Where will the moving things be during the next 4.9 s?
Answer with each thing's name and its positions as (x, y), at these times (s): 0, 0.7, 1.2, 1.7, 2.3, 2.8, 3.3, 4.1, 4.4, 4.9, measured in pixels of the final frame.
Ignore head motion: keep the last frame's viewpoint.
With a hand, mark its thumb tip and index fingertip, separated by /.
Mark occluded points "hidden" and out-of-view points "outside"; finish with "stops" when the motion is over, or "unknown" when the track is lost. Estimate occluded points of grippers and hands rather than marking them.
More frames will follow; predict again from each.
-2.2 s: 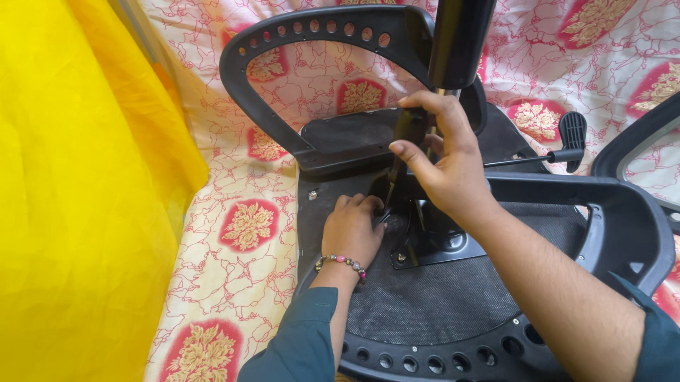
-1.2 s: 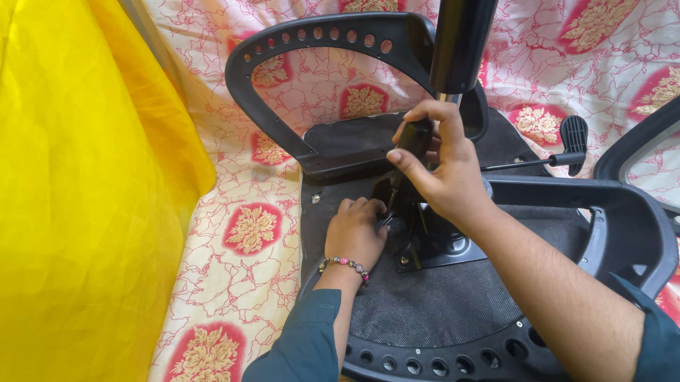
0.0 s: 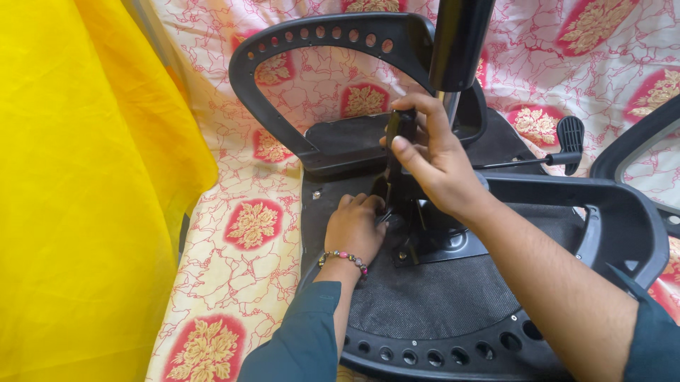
right hand: (396, 146)/(403, 110) (400, 135)/(403, 107) (392, 151)/(405, 110) (393, 148)/(409, 109) (397, 145)/(417, 107) (394, 147)/(413, 120) (404, 136)/(405, 108) (387, 163)/(404, 114) (388, 156)/(412, 110) (391, 153)/(416, 116)

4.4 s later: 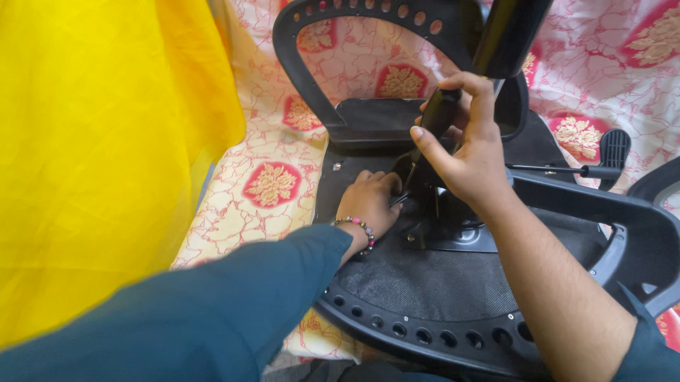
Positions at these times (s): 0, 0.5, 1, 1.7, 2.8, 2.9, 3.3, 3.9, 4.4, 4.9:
black-handled screwdriver: (429, 133) (429, 135) (437, 130) (439, 126) (444, 131) (446, 132) (439, 127) (444, 127) stops
right hand: (416, 131)/(450, 86) (420, 129)/(453, 94) (428, 123)/(457, 80) (428, 122)/(458, 83) (470, 105)/(460, 84) (450, 108)/(458, 84) (458, 104)/(445, 77) (434, 117)/(443, 101) (443, 110)/(444, 77) (458, 104)/(456, 73)

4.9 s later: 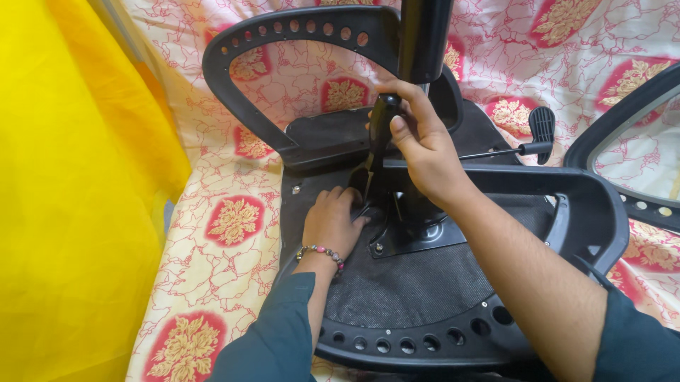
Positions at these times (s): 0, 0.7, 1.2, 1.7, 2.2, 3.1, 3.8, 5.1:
black-handled screwdriver: (379, 138) (379, 140) (379, 143) (380, 150) (384, 146) (384, 148) (420, 141) (422, 144)
left hand: (366, 220)/(357, 202) (364, 216)/(360, 204) (361, 216)/(357, 207) (362, 216)/(355, 206) (360, 217)/(353, 205) (362, 215)/(354, 205) (363, 215)/(358, 204) (362, 202)/(359, 203)
right hand: (388, 118)/(381, 88) (390, 121)/(382, 89) (385, 118)/(385, 96) (387, 125)/(379, 100) (381, 139)/(392, 87) (376, 141)/(376, 112) (433, 97)/(440, 89) (433, 99)/(443, 89)

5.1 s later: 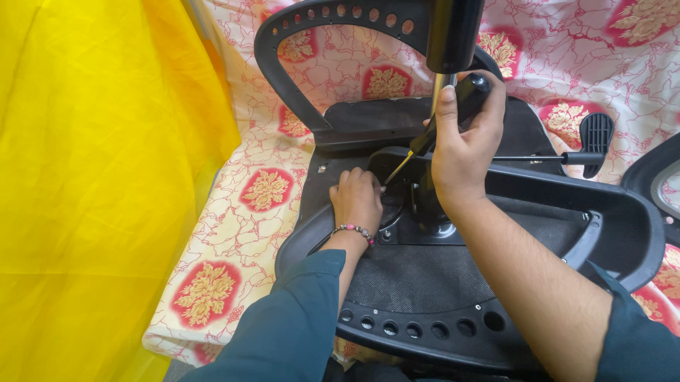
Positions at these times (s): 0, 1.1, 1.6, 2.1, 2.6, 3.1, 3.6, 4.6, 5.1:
black-handled screwdriver: (431, 133) (474, 107) (645, 137) (641, 153) (604, 156) (403, 172) (331, 188) (309, 175) (301, 173)
black plastic chair armrest with holes: (453, 322) (450, 322) (449, 321) (450, 320) (438, 321) (438, 321) (421, 326) (429, 330) (431, 328)
left hand: (380, 187)/(377, 188) (373, 163)/(367, 165) (450, 161)/(440, 142) (449, 166)/(444, 151) (379, 175)/(374, 168) (310, 206)/(309, 188) (325, 229)/(318, 197) (330, 233)/(326, 203) (332, 234)/(326, 203)
right hand: (445, 88)/(461, 80) (526, 55)/(525, 56) outside outside outside (413, 165)/(446, 123) (329, 184)/(354, 155) (293, 163)/(325, 128) (291, 178)/(303, 133)

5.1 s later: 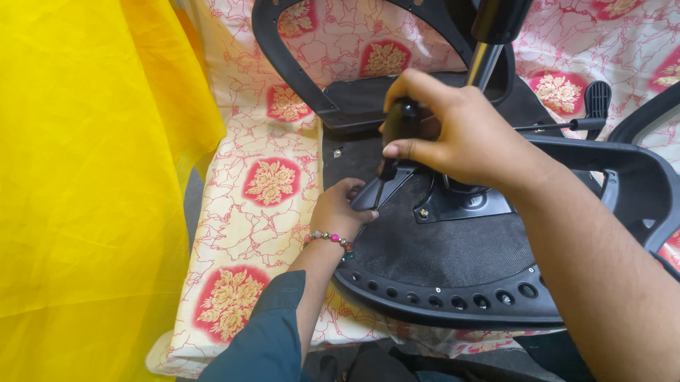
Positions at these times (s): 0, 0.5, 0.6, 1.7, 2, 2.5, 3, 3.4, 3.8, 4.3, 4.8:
black-handled screwdriver: (394, 149) (411, 150) (411, 150) (401, 161) (408, 161) (412, 151) (418, 152) (415, 150) (410, 147) (417, 145) (407, 141)
black plastic chair armrest with holes: (470, 295) (470, 295) (467, 296) (466, 295) (466, 294) (486, 291) (490, 293) (487, 294) (487, 294) (507, 289) (489, 296)
left hand: (374, 216)/(361, 186) (373, 218)/(360, 186) (372, 218)/(359, 187) (374, 218)/(360, 187) (374, 218)/(361, 189) (382, 212)/(376, 201) (387, 207)/(381, 201) (382, 211)/(381, 201) (382, 213)/(378, 203) stops
right hand: (384, 155)/(394, 106) (409, 111)/(452, 108) (409, 118)/(449, 112) (385, 137)/(404, 129) (408, 152)/(401, 138) (390, 110)/(398, 75) (405, 121)/(432, 118) (423, 146)/(411, 132) (389, 106)/(398, 85) (419, 146)/(403, 113) (392, 106)/(395, 86)

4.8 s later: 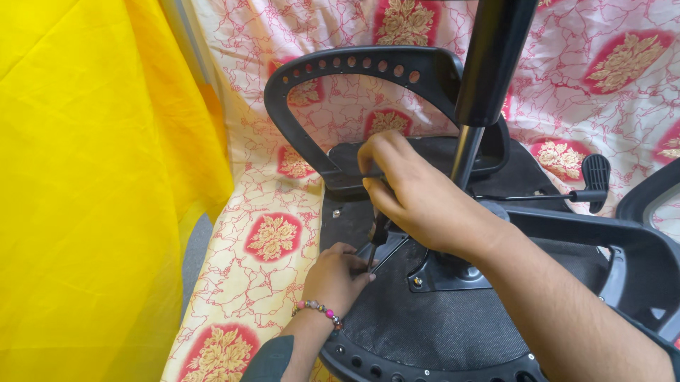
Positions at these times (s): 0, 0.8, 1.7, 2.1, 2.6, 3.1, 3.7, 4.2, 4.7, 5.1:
black-handled screwdriver: (381, 221) (385, 231) (396, 233) (395, 231) (375, 253) (388, 241) (396, 221) (402, 221) (381, 234) (393, 232)
left hand: (372, 279)/(367, 268) (372, 279)/(370, 264) (372, 283)/(369, 252) stops
right hand: (366, 188)/(370, 168) (381, 214)/(380, 201) (400, 230)/(384, 195) (380, 196)/(407, 187) (385, 259)/(359, 244) (387, 238)/(379, 215) (389, 163)/(411, 146) (399, 196)/(408, 181) (370, 209)/(371, 184) (392, 206)/(394, 195)

